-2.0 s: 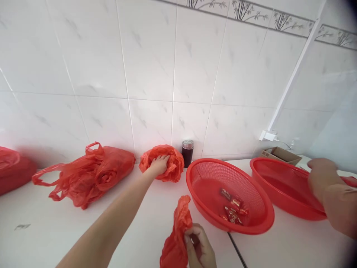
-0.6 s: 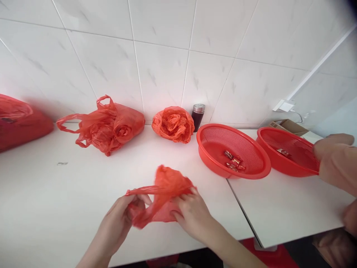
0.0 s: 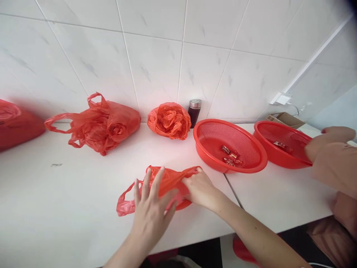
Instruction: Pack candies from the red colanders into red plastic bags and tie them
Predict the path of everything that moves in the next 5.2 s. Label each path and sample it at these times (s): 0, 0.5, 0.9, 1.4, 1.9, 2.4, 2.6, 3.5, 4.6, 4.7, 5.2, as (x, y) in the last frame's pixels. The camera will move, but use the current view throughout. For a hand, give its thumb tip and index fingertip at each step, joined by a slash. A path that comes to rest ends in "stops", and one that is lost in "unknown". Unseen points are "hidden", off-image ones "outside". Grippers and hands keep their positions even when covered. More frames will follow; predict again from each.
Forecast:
red plastic bag: (162, 189) (169, 191) (170, 191) (172, 190) (185, 184) (178, 180) (180, 182) (171, 180) (175, 183) stops
handful of red wrapped candies: (230, 156) (230, 156) (230, 156) (230, 156) (231, 158) (225, 134) (203, 142) (181, 177) stops
few red wrapped candies: hidden hidden hidden hidden hidden (234, 155) (234, 155) (234, 155) (235, 162) (235, 162) (227, 162)
left hand: (170, 198)/(174, 193) (139, 197)/(155, 184) (143, 194)/(148, 169) (148, 188)/(151, 166) (161, 180)/(165, 164) (156, 179)/(159, 163) (158, 181)/(160, 163) (149, 179)/(148, 162) (152, 180)/(156, 165) stops
right hand: (185, 196)/(181, 188) (195, 193)/(189, 173) (206, 197)/(195, 196) (201, 177)/(189, 173) (227, 166)/(220, 148) (221, 143)/(217, 132) (200, 158)/(194, 142) (205, 186)/(191, 170) (235, 168)/(230, 161) (236, 168)/(231, 161) (229, 165)/(225, 158)

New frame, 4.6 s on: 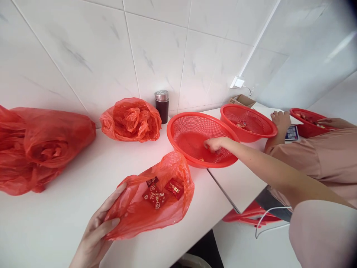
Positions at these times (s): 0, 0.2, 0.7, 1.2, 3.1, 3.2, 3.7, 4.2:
red plastic bag: (153, 199) (153, 200) (152, 199) (153, 198) (142, 210) (141, 209) (136, 211) (134, 215)
handful of red wrapped candies: (161, 192) (161, 192) (161, 193) (161, 193) (159, 198) (159, 199) (157, 200) (145, 212)
few red wrapped candies: (211, 151) (211, 151) (204, 154) (202, 154) (155, 192) (155, 193) (151, 198) (139, 210)
left hand: (119, 211)/(124, 186) (120, 212)/(124, 186) (120, 211)/(124, 185) (120, 210)/(124, 185) (95, 227)/(102, 209) (90, 231)/(103, 213) (69, 245)/(73, 246) (46, 232)/(59, 231)
right hand: (212, 157)/(207, 150) (213, 157)/(207, 150) (207, 157)/(202, 150) (202, 160)/(199, 153) (206, 172)/(195, 165) (208, 166)/(196, 159) (188, 187)/(172, 178) (181, 180)/(176, 177)

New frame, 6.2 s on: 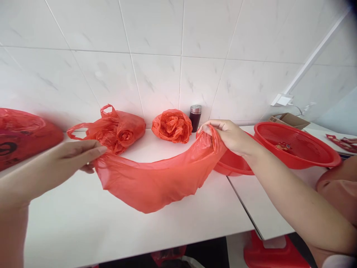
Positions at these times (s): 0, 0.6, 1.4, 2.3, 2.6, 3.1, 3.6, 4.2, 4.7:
red plastic bag: (156, 181) (160, 179) (155, 184) (159, 179) (164, 188) (155, 184) (160, 178) (160, 178) (156, 182)
left hand: (101, 150)/(99, 150) (138, 140)/(140, 145) (160, 147)/(151, 160) (146, 155)/(154, 154) (151, 165)/(160, 155) (143, 170)/(148, 169) (147, 166)/(151, 167) (139, 173)/(143, 176) (129, 186)/(136, 191)
right hand: (201, 129)/(199, 134) (179, 141)/(178, 137) (151, 138)/(142, 133) (159, 147)/(151, 144) (163, 155)/(163, 161) (159, 170)/(163, 166) (170, 163)/(172, 163) (174, 157)/(178, 162) (176, 155)/(180, 160)

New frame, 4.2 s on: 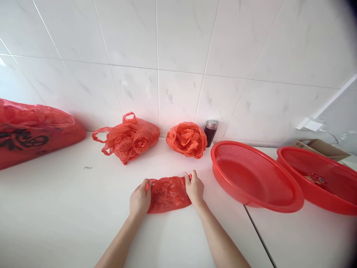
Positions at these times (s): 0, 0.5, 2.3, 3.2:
red plastic bag: (168, 194) (166, 198) (166, 205) (182, 201)
left hand: (148, 184)/(151, 187) (138, 198)/(143, 204) (174, 196)/(176, 196) (186, 201)/(185, 191)
right hand: (186, 173)/(189, 178) (189, 171)/(192, 177) (163, 211)/(165, 179) (182, 178)/(179, 182)

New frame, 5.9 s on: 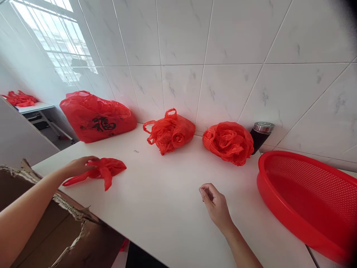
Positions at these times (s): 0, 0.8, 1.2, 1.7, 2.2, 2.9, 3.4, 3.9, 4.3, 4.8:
red plastic bag: (103, 170) (98, 166) (103, 165) (100, 160) (120, 159) stops
red plastic bag: hidden hidden hidden hidden hidden hidden (241, 152) (239, 153) (244, 151) (226, 202)
left hand: (98, 165)/(100, 161) (95, 156)/(92, 158) (109, 164)/(100, 156) (110, 163)/(105, 155) (133, 182)/(139, 168) (201, 182)/(199, 171) (212, 185)/(211, 167) (224, 183)/(227, 172) (239, 213)/(245, 205) (228, 209)/(222, 219)
right hand: (201, 190)/(202, 196) (201, 190)/(202, 196) (199, 191)/(201, 196) (199, 191)/(201, 197) (198, 192)/(197, 198) (235, 162)/(241, 151) (236, 159)/(235, 155) (250, 154)/(248, 147) (257, 150)/(250, 145) (250, 191)/(249, 190)

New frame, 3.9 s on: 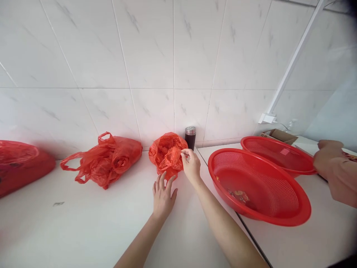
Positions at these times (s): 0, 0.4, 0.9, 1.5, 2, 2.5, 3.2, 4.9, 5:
red plastic bag: (176, 158) (177, 155) (169, 206) (173, 220) (164, 249) (160, 228) (162, 248) hidden hidden
red plastic colander: (258, 186) (258, 186) (258, 186) (258, 186) (258, 186) (258, 186) (258, 186) (231, 193) (231, 193)
left hand: (173, 188)/(174, 177) (184, 207)/(187, 198) (173, 210)/(171, 224) (149, 257)/(142, 226) (157, 216)/(162, 218) (122, 237)/(122, 238) (141, 228)/(143, 222) unknown
right hand: (182, 156)/(180, 151) (184, 151)/(180, 148) (180, 186)/(181, 186) (200, 180)/(203, 177) (165, 223)/(170, 219) (200, 197)/(204, 191) (185, 213)/(178, 202) (216, 205)/(201, 175) (213, 205)/(198, 178)

